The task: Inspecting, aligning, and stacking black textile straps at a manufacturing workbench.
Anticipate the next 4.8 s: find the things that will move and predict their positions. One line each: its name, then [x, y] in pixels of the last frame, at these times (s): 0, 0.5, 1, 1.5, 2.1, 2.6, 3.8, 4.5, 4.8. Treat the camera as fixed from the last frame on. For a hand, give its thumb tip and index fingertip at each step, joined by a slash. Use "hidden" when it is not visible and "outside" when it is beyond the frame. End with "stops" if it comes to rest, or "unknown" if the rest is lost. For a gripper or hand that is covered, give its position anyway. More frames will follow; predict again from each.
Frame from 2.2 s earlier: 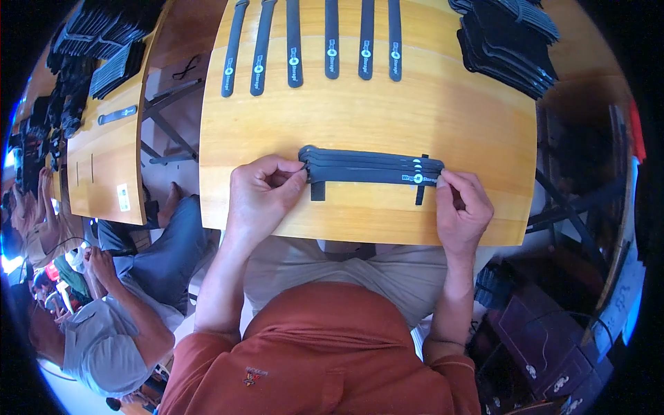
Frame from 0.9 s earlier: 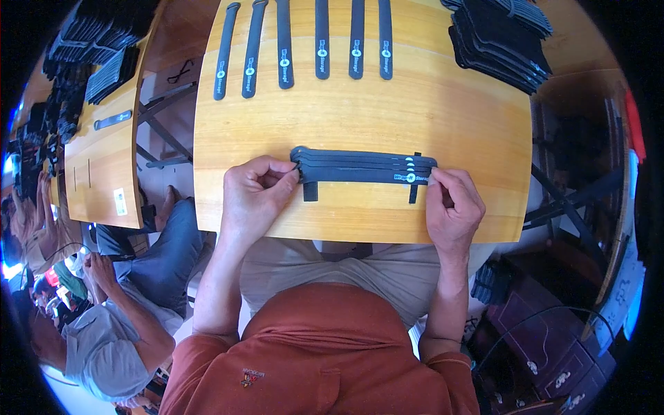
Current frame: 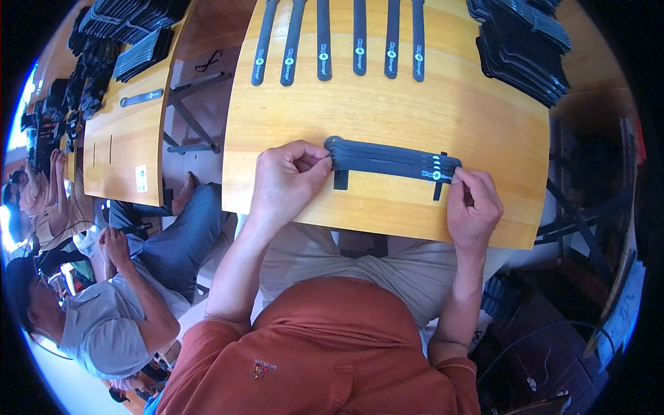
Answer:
black strap with logo: [418, 37] [418, 37] [418, 37] [418, 37] [430, 36] [471, 92] [388, 194] [396, 172] [396, 170]
left hand: [327, 163]/[326, 159] [328, 157]/[325, 153] [326, 155]/[322, 149] [325, 173]/[329, 157] [328, 180]/[331, 161] [331, 183]/[334, 160] [328, 185]/[325, 178] [322, 163]/[324, 159] [324, 163]/[325, 160]
right hand: [458, 180]/[459, 173] [457, 184]/[459, 172] [385, 194]/[404, 156] [435, 180]/[449, 156] [423, 79]/[429, 75] [484, 125]/[487, 117] [457, 196]/[456, 194] [462, 184]/[462, 175] [462, 182]/[463, 173]

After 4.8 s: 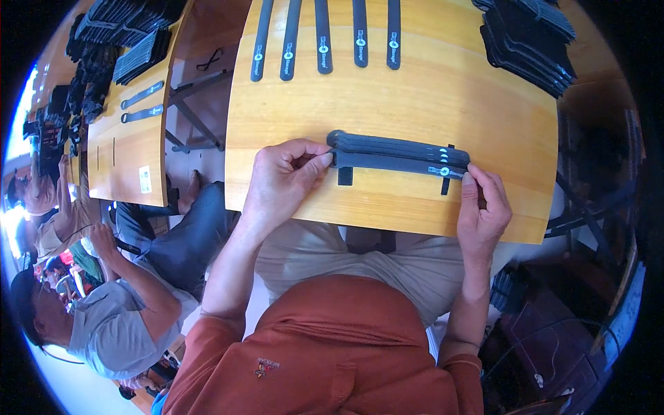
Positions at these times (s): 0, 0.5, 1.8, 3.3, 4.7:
black strap with logo: [400, 164] [400, 164] [403, 163] [405, 166] [374, 184]
right hand: [469, 175]/[471, 166] [469, 176]/[470, 166] [467, 180]/[466, 168] [466, 184]/[466, 176] [336, 236]/[330, 230]

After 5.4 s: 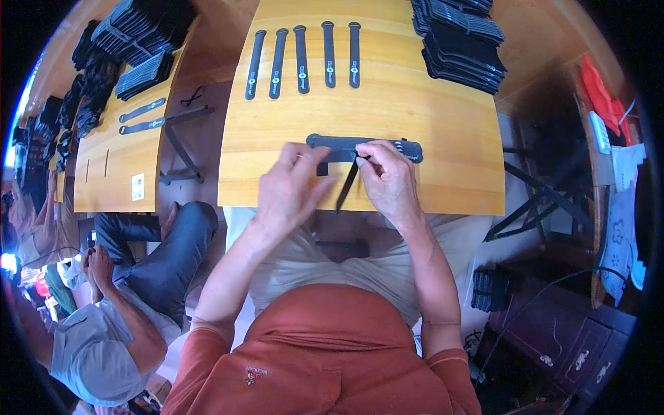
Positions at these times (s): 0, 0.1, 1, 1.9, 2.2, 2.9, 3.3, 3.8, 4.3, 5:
black strap with logo: [350, 178] [341, 186] [136, 172] [257, 209] [272, 208] [390, 232] [382, 201] [372, 164] stops
left hand: [325, 176]/[321, 150] [344, 188]/[344, 160] [123, 208]/[125, 212] [238, 233]/[235, 233] [258, 231]/[253, 231] [339, 246]/[337, 233] [326, 211]/[322, 207] [311, 166]/[310, 163] [308, 161]/[309, 161] [306, 166]/[306, 163]
right hand: [361, 160]/[361, 149] [361, 161]/[361, 150] [360, 146]/[365, 147] [322, 145]/[330, 142] [348, 148]/[355, 139] [382, 239]/[372, 224] [430, 197]/[428, 184] [429, 169]/[427, 160] stops

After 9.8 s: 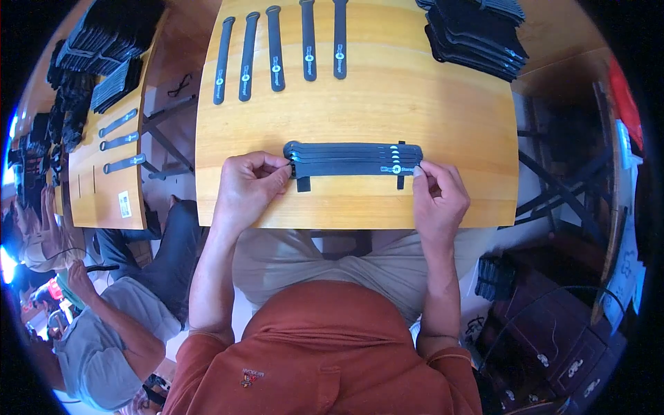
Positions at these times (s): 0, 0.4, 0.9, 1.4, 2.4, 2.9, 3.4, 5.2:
black strap with logo: [340, 37] [340, 37] [340, 37] [340, 37] [336, 37] [375, 58] [401, 71] [355, 179]
left hand: [288, 169]/[289, 168] [290, 166]/[290, 165] [290, 163]/[290, 163] [336, 200]/[331, 165] [309, 210]/[296, 164] [311, 210]/[297, 166] [302, 208]/[291, 170] [289, 172]/[292, 170]
right hand: [421, 172]/[423, 165] [419, 177]/[420, 162] [344, 197]/[364, 157] unknown

